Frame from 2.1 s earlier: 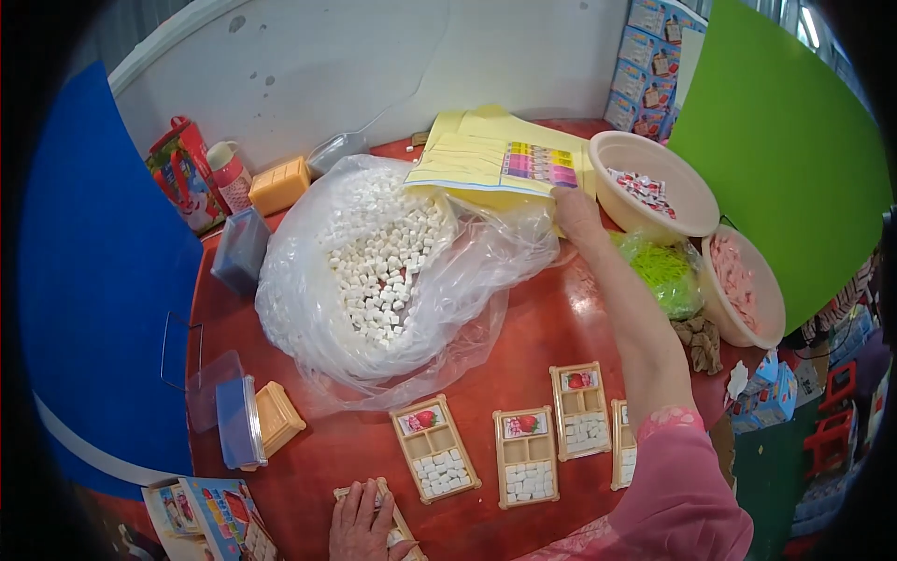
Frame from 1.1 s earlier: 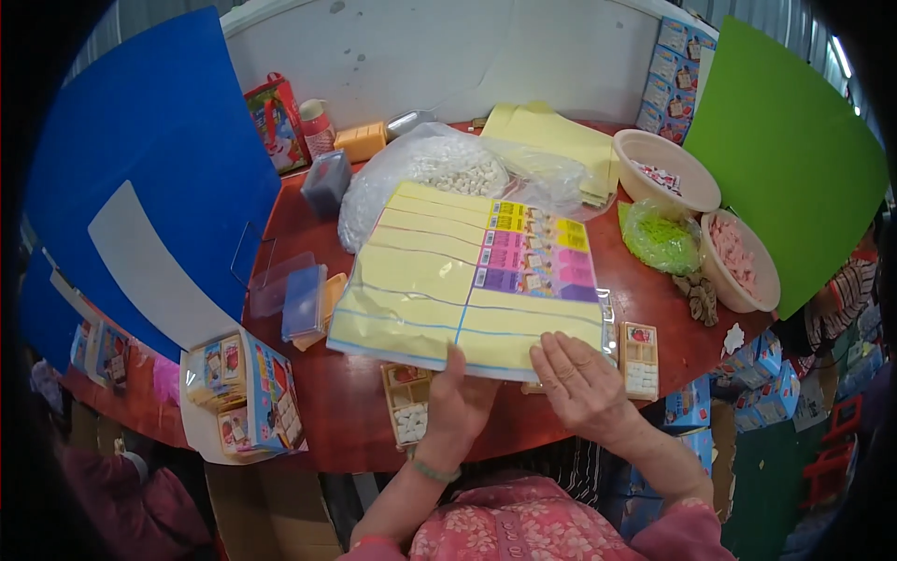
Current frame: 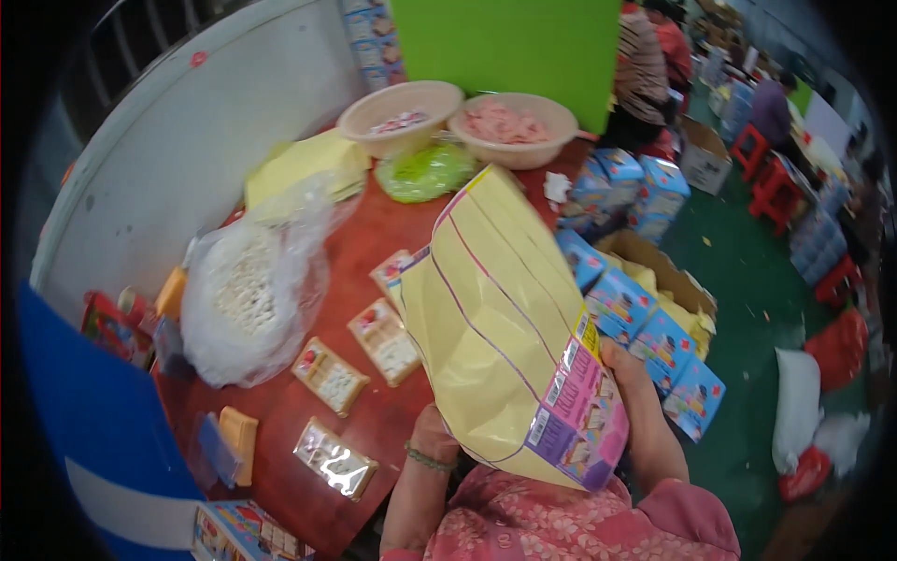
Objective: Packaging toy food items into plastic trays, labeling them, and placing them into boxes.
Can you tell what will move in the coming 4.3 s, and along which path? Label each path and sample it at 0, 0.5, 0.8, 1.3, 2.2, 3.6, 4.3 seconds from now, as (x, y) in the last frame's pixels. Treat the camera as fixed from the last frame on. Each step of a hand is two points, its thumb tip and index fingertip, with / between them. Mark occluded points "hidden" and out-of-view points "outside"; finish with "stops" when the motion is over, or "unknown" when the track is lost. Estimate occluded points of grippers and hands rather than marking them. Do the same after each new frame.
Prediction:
yellow sticker sheet: (507, 334) (615, 348) (636, 350) (643, 360) (495, 455) (452, 528) (458, 523)
purple label strip: (572, 457) (639, 424) (657, 425) (663, 426) (531, 449) (444, 500) hidden
left hand: (432, 387)/(469, 358) (560, 403)/(557, 388) (558, 396)/(533, 372) (595, 359)/(547, 303) (435, 486)/(405, 474) (424, 546)/(421, 538) (432, 512)/(412, 504)
right hand: (602, 337)/(564, 336) (706, 363)/(703, 349) (723, 366)/(720, 354) (713, 353)/(705, 341) (483, 398)/(478, 386) (456, 510)/(424, 480) (455, 511)/(427, 483)

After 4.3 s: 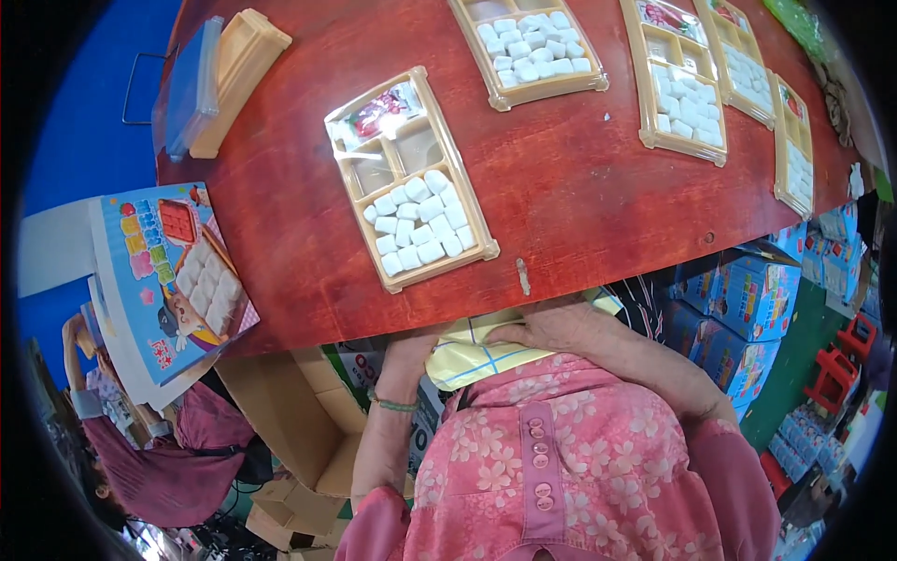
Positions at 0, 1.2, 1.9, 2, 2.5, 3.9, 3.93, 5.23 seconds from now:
yellow sticker sheet: (476, 351) (456, 364) (459, 363) (457, 363) (455, 363) (466, 362) (466, 362) (454, 338)
purple label strip: hidden (478, 319) (475, 329) (474, 330) (469, 332) hidden hidden (664, 296)
left hand: (455, 308)/(436, 277) (472, 356)/(455, 334) (468, 352)/(451, 329) (467, 352)/(450, 329) (461, 350)/(447, 331) (458, 337)/(441, 316) (457, 336)/(441, 316) (394, 302)/(391, 285)
right hand: (490, 339)/(486, 275) (493, 360)/(492, 347) (491, 351)/(489, 346) (490, 350)/(487, 345) (490, 346)/(484, 338) (475, 340)/(472, 322) (474, 340)/(472, 324) (682, 313)/(688, 322)

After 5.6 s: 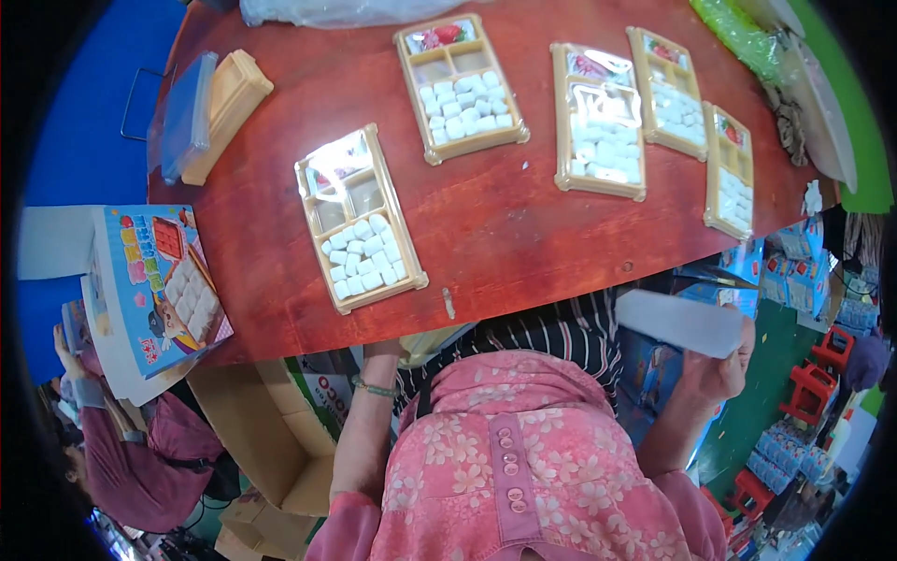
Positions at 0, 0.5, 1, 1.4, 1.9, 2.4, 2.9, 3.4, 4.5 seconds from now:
yellow sticker sheet: (428, 345) (408, 356) (408, 356) (408, 356) (408, 356) (408, 356) (408, 356) (408, 356) hidden
purple label strip: (680, 323) (659, 396) (437, 367) (384, 346) (373, 234) (372, 205) (374, 202) (376, 203) (372, 299)
beige lidded tray of white candies: (357, 219) (357, 219) (357, 219) (357, 219) (357, 219) (357, 219) (357, 219) (357, 219) (361, 309)
left hand: (383, 304)/(368, 287) (340, 365)/(331, 364) (354, 442)/(367, 393) (301, 384)/(319, 371) (302, 258)/(313, 255) (320, 234)/(320, 230) (327, 230)/(325, 238) (328, 227)/(310, 250) (334, 316)/(312, 330)
right hand: (726, 362)/(724, 350) (698, 444)/(696, 424) (399, 463)/(398, 458) (502, 293)/(519, 226) (440, 208)/(446, 204) (419, 178)/(434, 168) (418, 179)/(433, 165) (424, 184)/(437, 169) (432, 291)/(440, 245)

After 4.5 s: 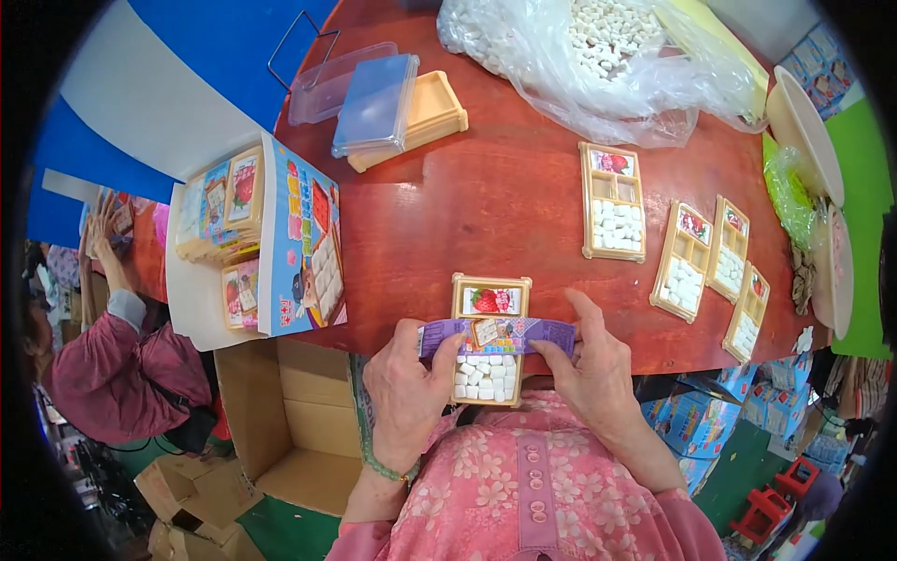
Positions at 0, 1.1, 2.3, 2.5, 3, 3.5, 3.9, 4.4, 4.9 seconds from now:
purple label strip: (496, 335) (475, 369) (482, 389) (495, 391) (518, 416) (506, 408) (512, 396) (516, 365) (520, 333)
beige lidded tray of white candies: (489, 341) (482, 366) (487, 375) (503, 377) (518, 400) (512, 389) (520, 379) (539, 369) (519, 312)
left hand: (457, 338)/(430, 343) (452, 393)/(433, 376) (468, 395)/(469, 387) (483, 405)/(485, 390) (490, 399)/(492, 397) (505, 383)/(493, 345) (500, 366)/(503, 353) (512, 388)/(508, 366) (502, 330)/(491, 287)
right hand: (542, 343)/(561, 313) (514, 434)/(474, 370) (515, 388)/(518, 365) (529, 386)/(519, 372) (540, 397)/(516, 373) (530, 393)/(508, 365) (541, 383)/(516, 348) (536, 380)/(527, 364) (532, 333)/(526, 301)

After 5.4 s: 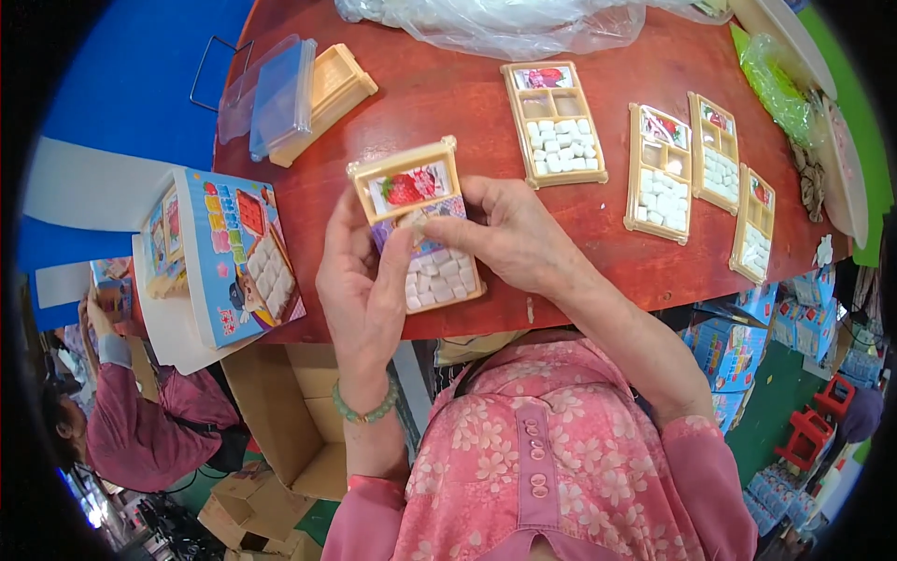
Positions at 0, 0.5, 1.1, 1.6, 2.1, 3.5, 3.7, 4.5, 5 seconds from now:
yellow sticker sheet: (474, 348) (474, 348) (454, 370) (443, 375) (432, 372) (440, 383) (444, 384) (456, 380) (485, 373)
purple label strip: (418, 226) (409, 201) (398, 200) stops
left hand: (405, 235)/(373, 192) (458, 333)/(441, 318) (469, 386)/(463, 355) (398, 358)/(418, 344) (423, 396)/(436, 350) (347, 310)/(369, 298) (415, 330)/(418, 310) (474, 350)/(462, 309) (480, 362)/(473, 336)
right hand: (428, 224)/(423, 211) (415, 207)/(452, 167) (509, 364)/(506, 333) (511, 394)/(507, 376) (495, 399)/(493, 380) (470, 406)/(485, 386) (477, 406)/(494, 388) (483, 394)/(466, 376) (506, 368)/(504, 359)

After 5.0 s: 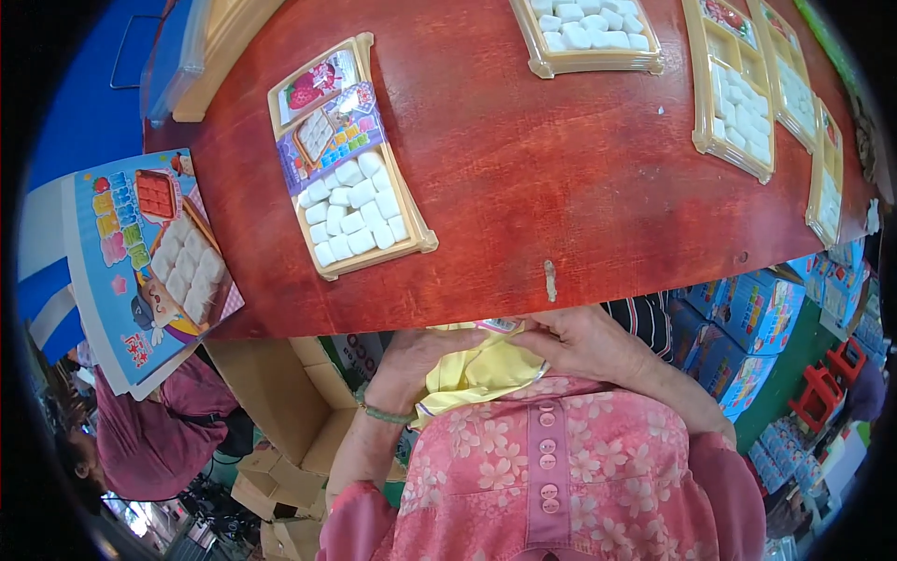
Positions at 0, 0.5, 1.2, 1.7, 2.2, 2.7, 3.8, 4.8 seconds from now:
left hand: (482, 332)/(472, 295) (497, 340)/(482, 296) (501, 335)/(492, 301) (493, 329)/(488, 306) (494, 329)/(493, 312) (490, 330)/(491, 315) (493, 324)/(493, 303) (489, 322)/(485, 294)
right hand: (516, 342)/(513, 328) (516, 348)/(510, 316) (527, 340)/(513, 319) (526, 344)/(518, 323) (546, 341)/(519, 321) (539, 341)/(516, 320) (542, 330)/(509, 290) (542, 317)/(520, 285)

